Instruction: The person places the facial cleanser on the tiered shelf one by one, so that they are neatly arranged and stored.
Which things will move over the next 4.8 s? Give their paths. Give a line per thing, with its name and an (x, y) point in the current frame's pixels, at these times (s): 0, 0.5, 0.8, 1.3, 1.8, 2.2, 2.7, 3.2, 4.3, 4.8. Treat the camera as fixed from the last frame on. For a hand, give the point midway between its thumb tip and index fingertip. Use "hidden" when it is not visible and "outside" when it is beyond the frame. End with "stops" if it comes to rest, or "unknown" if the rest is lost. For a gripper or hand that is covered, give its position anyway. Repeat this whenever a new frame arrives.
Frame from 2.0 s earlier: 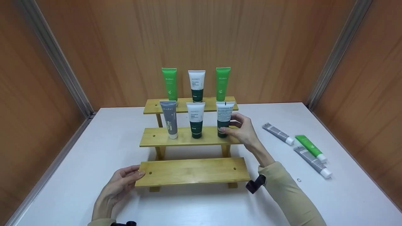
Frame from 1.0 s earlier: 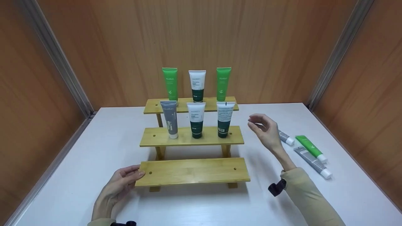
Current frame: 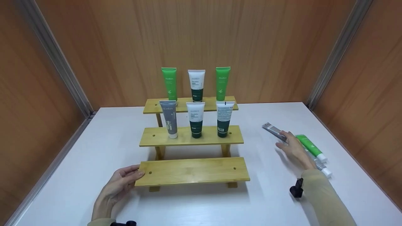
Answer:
gray cleanser tube with white cap: (278, 133) (278, 133) (277, 133) (277, 133) (278, 135) (276, 138) (274, 142) stops
right hand: (275, 138) (275, 140) (276, 140) (279, 141) (281, 142) (281, 143) (278, 144) (275, 144) stops

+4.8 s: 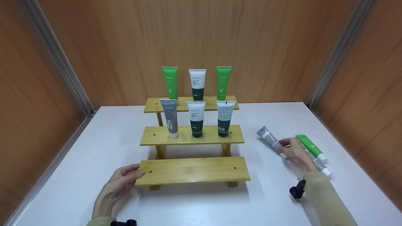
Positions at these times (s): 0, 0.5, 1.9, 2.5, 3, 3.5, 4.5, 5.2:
gray cleanser tube with white cap: (272, 141) (273, 139) (268, 136) (255, 140) (240, 143) (222, 147) (188, 151) (172, 153)
right hand: (275, 146) (275, 145) (265, 142) (250, 146) (233, 148) (216, 151) (184, 155) (169, 158)

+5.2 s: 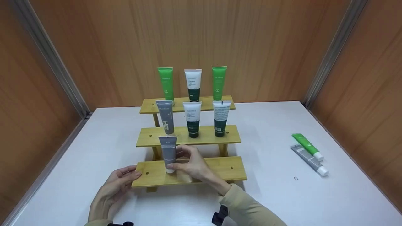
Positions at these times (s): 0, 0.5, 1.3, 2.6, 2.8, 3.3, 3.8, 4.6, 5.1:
right hand: (166, 159) (160, 161) (159, 161) (238, 150) (260, 146) (289, 149) (303, 154) (305, 158) (305, 158)

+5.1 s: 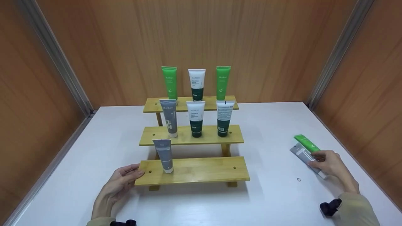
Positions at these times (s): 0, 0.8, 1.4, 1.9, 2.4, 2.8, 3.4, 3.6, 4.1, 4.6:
gray cleanser tube with white cap: (308, 159) (303, 150) (297, 144) (289, 140) (277, 139) (267, 139) (245, 140) (239, 141) (225, 144) (214, 146)
right hand: (308, 159) (302, 152) (296, 145) (288, 141) (275, 139) (264, 140) (242, 141) (236, 141) (222, 144) (210, 145)

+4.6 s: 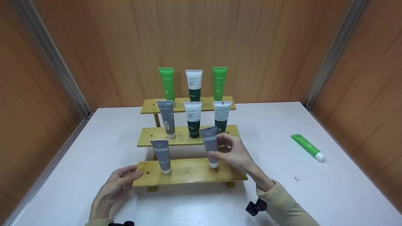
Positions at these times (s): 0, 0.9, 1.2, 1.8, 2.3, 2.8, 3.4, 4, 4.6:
gray cleanser tube with white cap: (211, 146) (196, 151) (194, 151) stops
right hand: (208, 146) (192, 150) (190, 150) (190, 152) (190, 152) (190, 152) (234, 140) (284, 136) (301, 145)

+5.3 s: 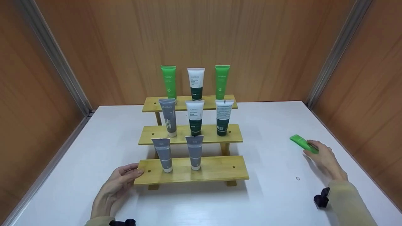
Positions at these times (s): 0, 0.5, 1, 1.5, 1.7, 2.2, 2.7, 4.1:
green cleanser tube with white cap: (306, 146) (304, 151) (305, 153) (304, 151) (303, 150) (296, 144) (286, 142) (255, 145)
right hand: (304, 146) (303, 147) (305, 152) (304, 151) (303, 149) (295, 145) (283, 142) (248, 145)

